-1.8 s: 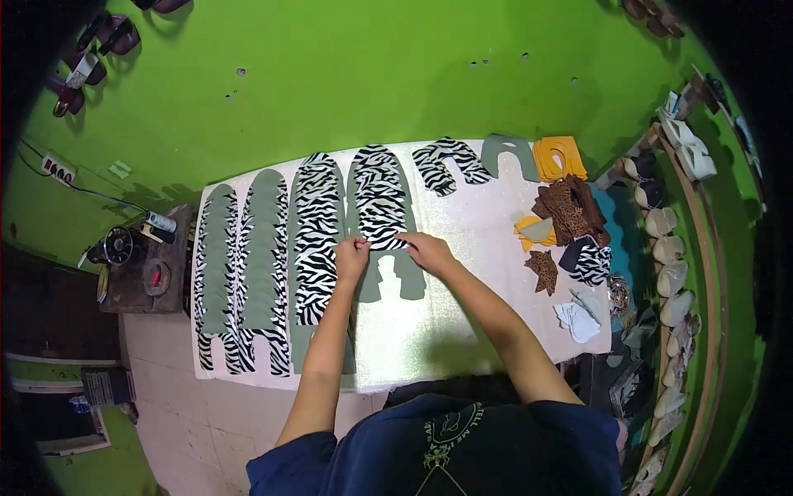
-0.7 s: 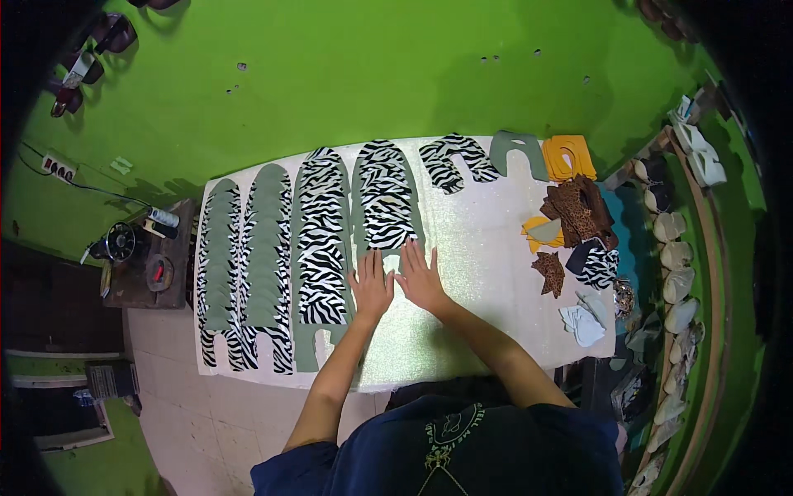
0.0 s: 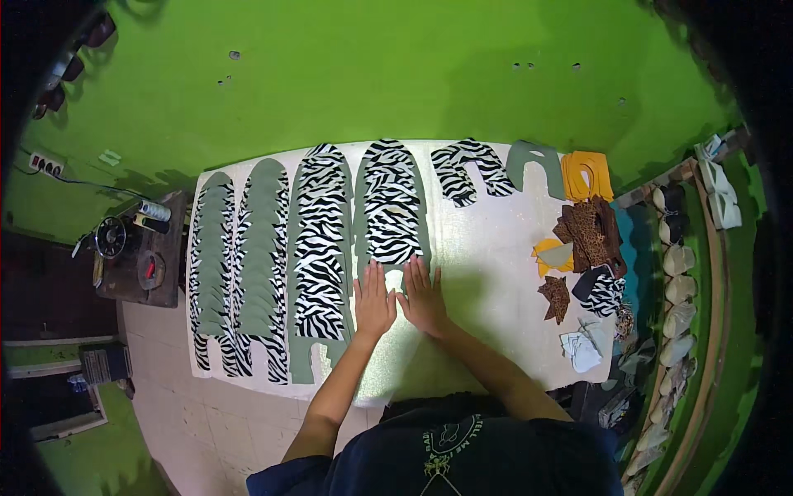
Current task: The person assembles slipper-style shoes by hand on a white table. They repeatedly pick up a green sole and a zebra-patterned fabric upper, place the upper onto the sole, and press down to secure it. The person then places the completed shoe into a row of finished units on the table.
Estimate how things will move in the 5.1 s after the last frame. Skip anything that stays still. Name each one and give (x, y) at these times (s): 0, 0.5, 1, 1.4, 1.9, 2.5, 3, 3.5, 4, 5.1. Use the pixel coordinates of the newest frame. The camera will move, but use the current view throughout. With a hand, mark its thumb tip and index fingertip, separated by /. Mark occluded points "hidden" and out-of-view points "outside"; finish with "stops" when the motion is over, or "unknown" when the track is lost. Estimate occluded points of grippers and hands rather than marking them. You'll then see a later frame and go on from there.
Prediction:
green U-shaped shoe piece: (535, 155) (535, 155) (535, 155) (535, 155) (535, 155) (535, 158) (541, 162) (504, 285) (498, 317) (505, 319)
right hand: (398, 294)/(410, 264) (397, 291)/(407, 261) (429, 273)/(434, 246) (501, 254)/(504, 237) (535, 226)/(533, 216) (546, 209)/(544, 195) (548, 223)/(545, 203) (514, 336)/(507, 323) (502, 372)/(497, 361) (581, 340)/(584, 332)

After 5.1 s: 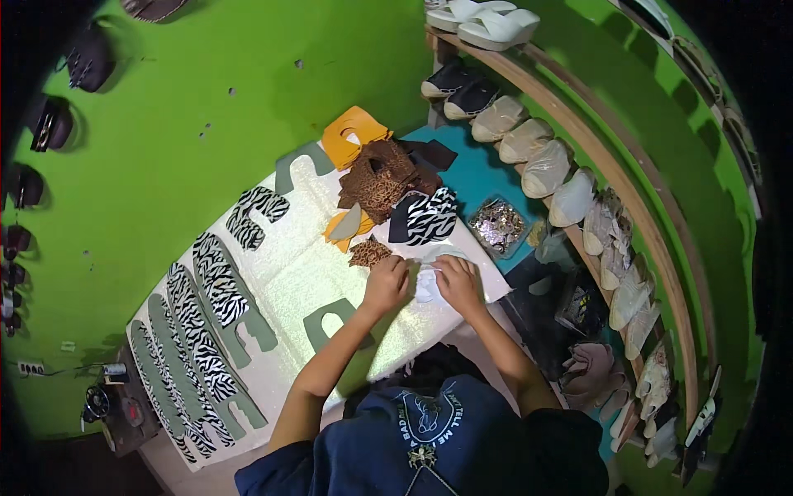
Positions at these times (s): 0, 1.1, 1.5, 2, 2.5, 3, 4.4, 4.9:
zebra-patterned toe cap piece: hidden hidden hidden (436, 231) (434, 235) (435, 240) (439, 243) (384, 271)
left hand: (406, 276)/(409, 263) (431, 238)/(430, 217) (431, 240)/(430, 217) (432, 243)/(431, 218) (426, 245)/(432, 217) (420, 246)/(432, 218) (428, 259)/(435, 227) (379, 284)/(378, 273)
right hand: (439, 274)/(435, 265) (444, 225)/(451, 208) (442, 229)/(446, 217) (440, 236)/(439, 232) (439, 244)/(436, 240) (437, 253)/(434, 249) (447, 263)/(438, 255) (398, 286)/(382, 279)

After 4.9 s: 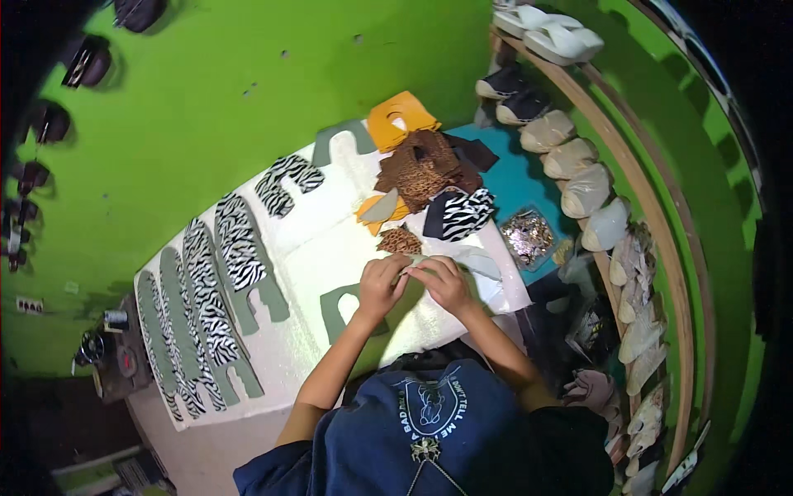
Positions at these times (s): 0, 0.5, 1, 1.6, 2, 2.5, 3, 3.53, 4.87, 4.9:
zebra-patterned toe cap piece: (413, 262) (349, 280) (353, 270) (349, 276) (345, 277) stops
left hand: (405, 274)/(407, 263) (340, 288)/(339, 285) (348, 308)/(335, 296) (342, 317)/(336, 307) (345, 314)/(339, 302) (363, 308)/(353, 290) (370, 307)/(356, 288) (376, 309)/(355, 287) (341, 293)/(328, 277) (337, 291)/(326, 278)
right hand: (423, 279)/(411, 269) (365, 277)/(364, 268) (366, 261)/(367, 257) (359, 265)/(359, 262) stops

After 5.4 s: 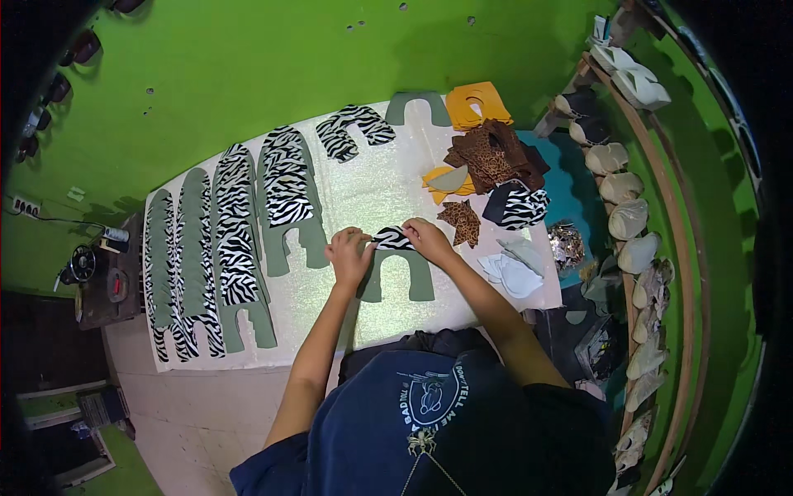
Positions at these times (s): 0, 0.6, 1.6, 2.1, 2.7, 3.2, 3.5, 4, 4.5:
left hand: (373, 247)/(367, 239) (376, 246)/(370, 239) (397, 264)/(397, 245) (394, 268)/(398, 245) (392, 267)/(394, 244) (388, 260)/(392, 239) stops
right hand: (405, 232)/(406, 228) (404, 232)/(406, 228) (407, 236)/(407, 227) (403, 272)/(405, 249) (399, 271)/(402, 249) (392, 261)/(399, 246) (389, 257)/(397, 237) (383, 255)/(398, 228) (392, 263)/(413, 238)

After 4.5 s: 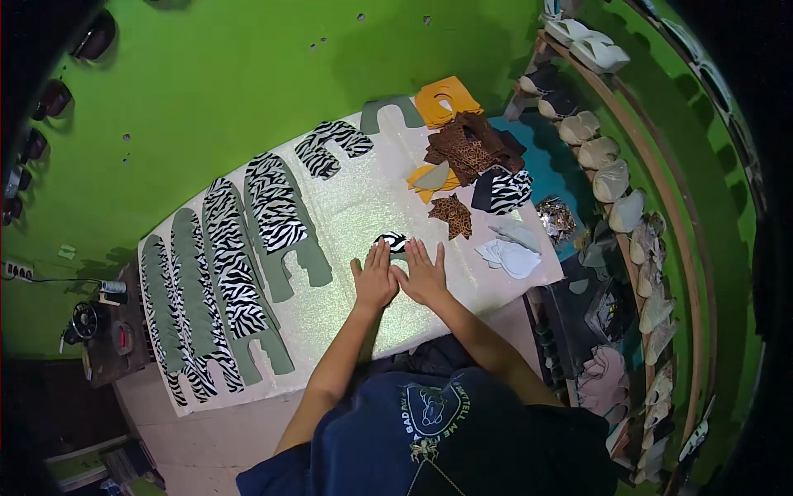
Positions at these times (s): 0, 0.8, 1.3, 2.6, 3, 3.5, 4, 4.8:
left hand: (391, 269)/(386, 244) (400, 263)/(388, 236) (384, 269)/(376, 242) (387, 289)/(378, 264) (387, 288)/(377, 262) (394, 299)/(383, 274) (374, 267)/(364, 251) (374, 260)/(371, 262)
right hand: (393, 268)/(409, 241) (385, 261)/(398, 235) (389, 272)/(400, 241) (411, 299)/(420, 269) (405, 305)/(416, 275) (420, 302)/(434, 274) (420, 264)/(425, 247) (417, 255)/(421, 248)

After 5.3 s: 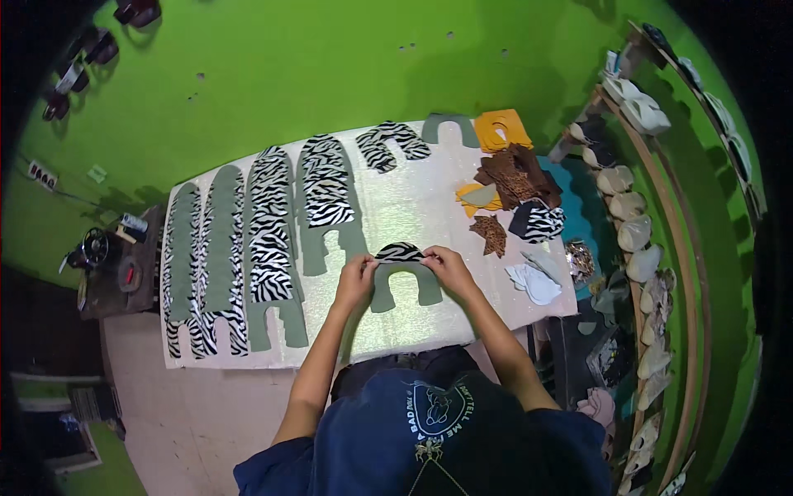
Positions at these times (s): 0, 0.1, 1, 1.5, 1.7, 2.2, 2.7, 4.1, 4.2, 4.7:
green U-shaped shoe piece: (403, 267) (394, 268) (331, 247) (335, 239) stops
zebra-patterned toe cap piece: (400, 252) (390, 253) (331, 234) (335, 226) stops
left hand: (375, 263)/(373, 261) (366, 264)/(363, 262) (313, 243)/(310, 243) (317, 236)/(313, 237) (317, 235)/(313, 237) (318, 235)/(312, 236) (318, 238)/(318, 234) (420, 190)/(417, 184) (420, 176)/(418, 171) (428, 142)/(425, 136)
right hand: (422, 262)/(425, 256) (413, 262)/(416, 256) (354, 239)/(353, 236) (358, 233)/(358, 227) (359, 231)/(359, 224) (359, 231)/(360, 223) (357, 237)/(352, 229) (480, 198)/(476, 192) (480, 189)/(475, 183) (474, 150)/(472, 145)

